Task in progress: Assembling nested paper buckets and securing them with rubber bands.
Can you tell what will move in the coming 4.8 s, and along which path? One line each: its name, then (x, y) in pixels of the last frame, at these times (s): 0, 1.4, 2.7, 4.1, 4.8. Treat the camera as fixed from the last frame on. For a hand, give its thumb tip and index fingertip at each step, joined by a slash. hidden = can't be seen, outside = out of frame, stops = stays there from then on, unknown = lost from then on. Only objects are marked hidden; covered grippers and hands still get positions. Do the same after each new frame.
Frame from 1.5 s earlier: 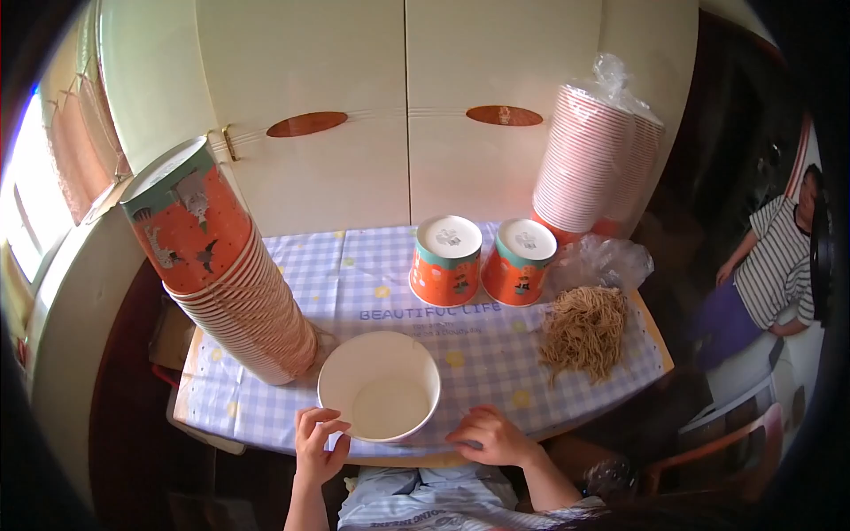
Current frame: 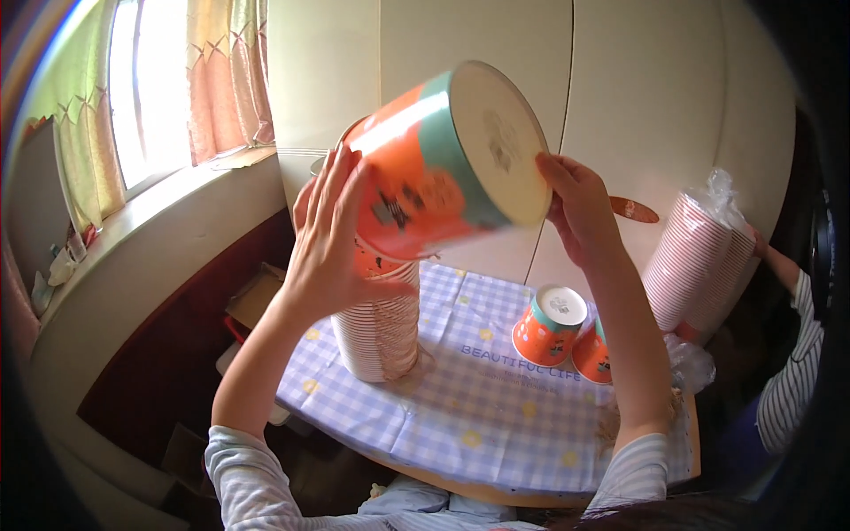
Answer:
orange paper bucket with teal band: (445, 166) (366, 203) stops
orange paper bucket with teal band: (549, 325) (549, 325) (511, 380) (519, 365) (527, 350)
left hand: (406, 284)/(366, 162) (361, 251)/(316, 205) (465, 379)/(461, 348) (473, 358)/(471, 347) (515, 404)/(518, 383)
right hand: (544, 152)/(525, 162) (409, 248)/(421, 214) (571, 364)/(560, 364) (601, 412)/(602, 410) (532, 373)/(532, 371)

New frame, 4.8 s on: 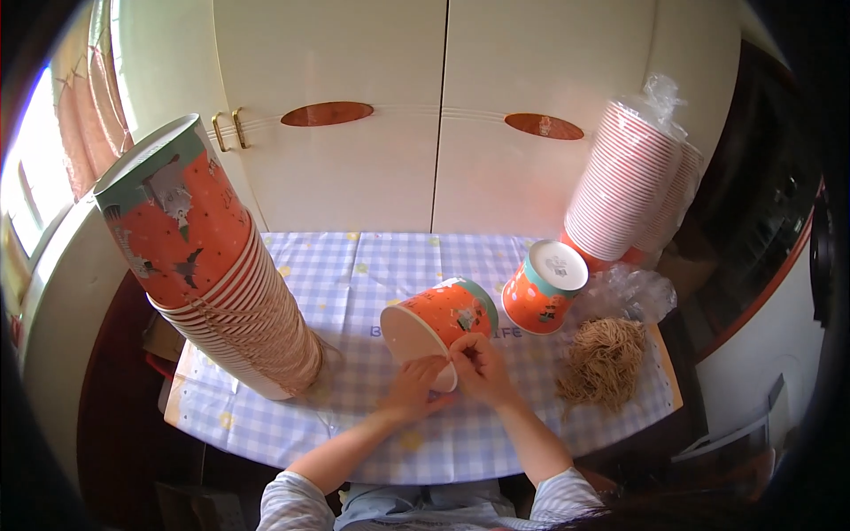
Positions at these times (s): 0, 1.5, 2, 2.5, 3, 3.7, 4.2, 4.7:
orange paper bucket with teal band: (441, 327) (441, 317) (440, 317) (437, 321) (419, 323) (412, 322) (409, 319) (393, 333)
thin tan string: hidden (432, 367) (432, 367) (432, 370) (428, 376) (422, 376) (424, 377) (442, 339)
left hand: (447, 386)/(444, 361) (424, 377)/(427, 362) (425, 378)/(428, 361) (418, 376)/(425, 365) (418, 379)/(421, 375) (406, 370)/(410, 366) (410, 376)/(414, 377) (432, 339)/(433, 338)
right hand: (455, 353)/(454, 351) (440, 370)/(444, 362) (439, 373)/(441, 364) (437, 374)/(441, 364) (433, 381)/(434, 369) (432, 381)/(438, 366) (426, 379)/(440, 361) (439, 338)/(448, 309)

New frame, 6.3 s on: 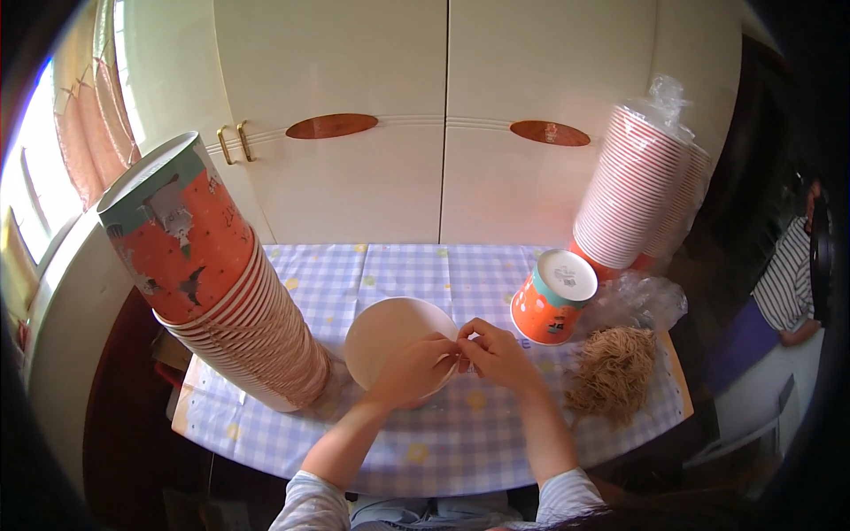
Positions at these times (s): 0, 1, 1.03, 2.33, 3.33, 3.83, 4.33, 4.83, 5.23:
right hand: (460, 341)/(459, 342) (476, 360)/(476, 345) (477, 362)/(476, 347) (466, 369)/(467, 361) (466, 360)/(470, 354) stops

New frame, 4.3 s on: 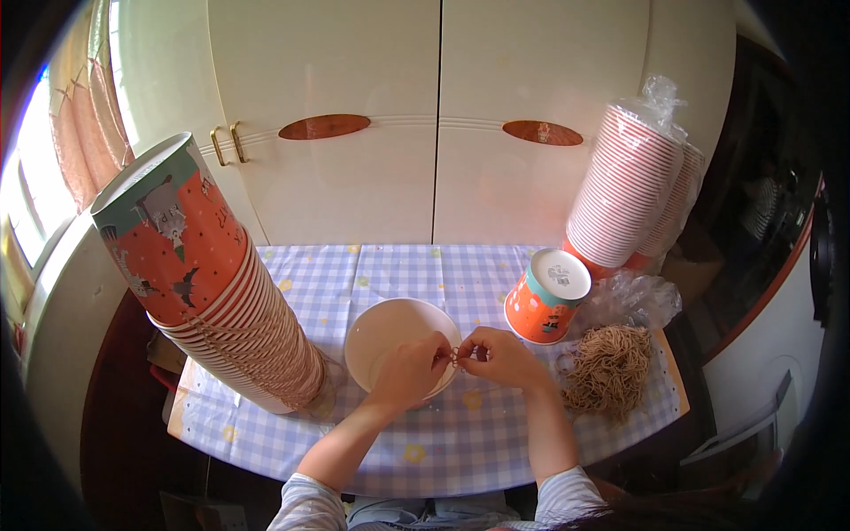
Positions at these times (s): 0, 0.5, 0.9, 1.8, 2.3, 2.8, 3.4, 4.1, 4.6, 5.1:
left hand: (447, 355)/(446, 351) (453, 362)/(451, 360) (453, 361)/(447, 358) (449, 365)/(447, 367) stops

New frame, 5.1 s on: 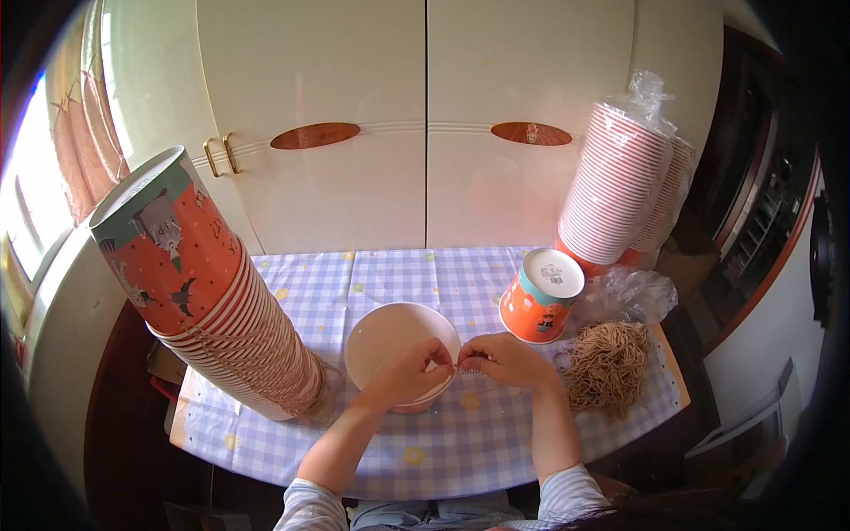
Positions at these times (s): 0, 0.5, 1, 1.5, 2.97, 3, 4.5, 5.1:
orange paper bucket with teal band: (401, 356) (401, 356) (401, 356) (402, 357) (404, 313) (404, 313) (402, 325) (399, 325)
thin tan string: (456, 365) (454, 365) (455, 366) (456, 366) (462, 345) (463, 345) (467, 360) (462, 356)
left hand: (449, 368)/(445, 367) (450, 365)/(446, 362) (449, 363)/(444, 360) (448, 364)/(440, 358) (463, 351)/(473, 352) (464, 351)/(472, 353) (485, 382)/(489, 383) (482, 379)/(487, 379)
right hand: (464, 363)/(462, 358) (463, 367)/(459, 363) (467, 370)/(462, 366) (467, 369)/(464, 365) (467, 349)/(470, 340) (467, 348)/(468, 338) (457, 338)/(459, 334) (449, 334)/(451, 334)

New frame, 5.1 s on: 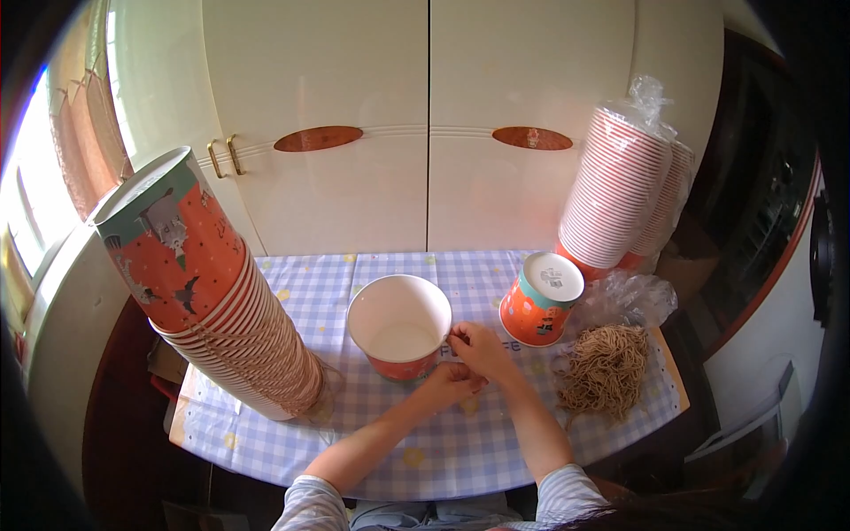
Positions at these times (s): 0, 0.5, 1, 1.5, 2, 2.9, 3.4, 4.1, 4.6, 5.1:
orange paper bucket with teal band: (400, 327) (401, 327) (403, 326) (416, 334) (443, 335) (454, 332) (459, 336) (457, 336) (457, 336) (464, 333)
thin tan string: (462, 358) (460, 358) (462, 358) (471, 364) (430, 341) (424, 354) (450, 362) (470, 364) (473, 373) (461, 353)
left hand: (482, 381)/(486, 382) (480, 384)/(483, 383) (480, 385)/(483, 385) (472, 420)/(469, 414) (360, 360)/(358, 357) (351, 314)/(354, 308) (388, 335)/(390, 327) (442, 401)/(443, 385) (478, 400)/(476, 402) (395, 339)/(391, 336)
right hand: (449, 336)/(451, 336) (450, 346)/(451, 344) (450, 340)/(451, 339) (470, 330)/(475, 319) (494, 319)/(500, 308) (449, 375)/(437, 349) (458, 366)/(456, 360) (490, 367)/(473, 355) (481, 374)/(480, 364) (500, 364)/(499, 355)

